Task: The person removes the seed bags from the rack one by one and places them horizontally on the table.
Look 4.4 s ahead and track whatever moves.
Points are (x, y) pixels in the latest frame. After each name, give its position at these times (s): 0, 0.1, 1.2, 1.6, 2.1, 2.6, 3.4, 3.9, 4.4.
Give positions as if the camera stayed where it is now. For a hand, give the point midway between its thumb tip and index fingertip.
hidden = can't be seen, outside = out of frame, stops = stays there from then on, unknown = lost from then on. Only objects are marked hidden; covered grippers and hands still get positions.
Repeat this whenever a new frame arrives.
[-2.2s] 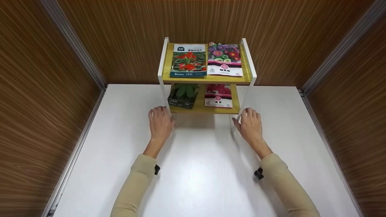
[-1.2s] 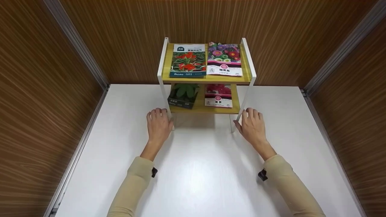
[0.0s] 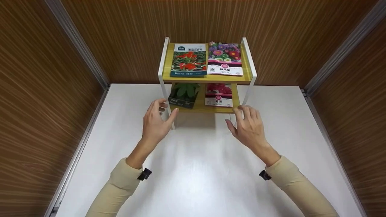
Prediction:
teal seed bag with red flowers: (189, 60) (189, 60) (189, 60) (189, 60) (189, 60) (189, 62) (188, 70) (187, 75) (189, 76)
left hand: (176, 104) (176, 103) (174, 81) (174, 78) (173, 79) (173, 79) (176, 80) stops
right hand: (234, 112) (232, 112) (197, 83) (193, 78) (193, 77) (194, 78) (199, 84) (199, 89) (199, 92)

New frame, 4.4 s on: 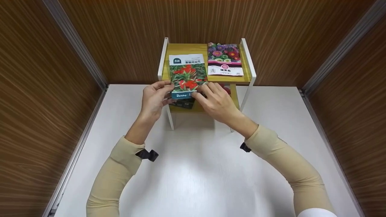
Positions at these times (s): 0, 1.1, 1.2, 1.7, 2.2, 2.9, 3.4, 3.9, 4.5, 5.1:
teal seed bag with red flowers: (188, 76) (186, 80) (187, 81) (187, 87) (188, 93) (188, 105) (187, 114) (185, 123) (184, 134) (183, 142)
left hand: (176, 82) (174, 88) (174, 88) (174, 95) (174, 100) (175, 114) (175, 121) (174, 131) (174, 142) (173, 148)
right hand: (198, 93) (209, 82) (209, 83) (210, 89) (209, 96) (210, 108) (208, 116) (205, 124) (203, 135) (200, 143)

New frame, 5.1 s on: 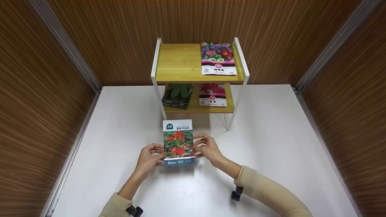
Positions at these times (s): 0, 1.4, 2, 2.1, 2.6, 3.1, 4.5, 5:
teal seed bag with red flowers: (179, 142) (172, 151) (164, 151) (164, 151) (160, 152) (156, 152) (151, 153) (146, 152)
left hand: (169, 149) (158, 157) (152, 156) (151, 156) (146, 157) (141, 157) (140, 155) (149, 148)
right hand: (196, 143) (184, 150) (178, 150) (177, 150) (172, 153) (168, 155) (166, 154) (173, 147)

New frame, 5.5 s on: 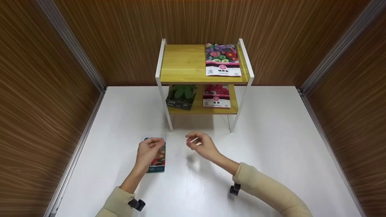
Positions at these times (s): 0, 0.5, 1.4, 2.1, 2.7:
left hand: (167, 140) (184, 127) (202, 92) (212, 81) (210, 80)
right hand: (189, 140) (204, 132) (223, 105) (224, 79) (221, 76)

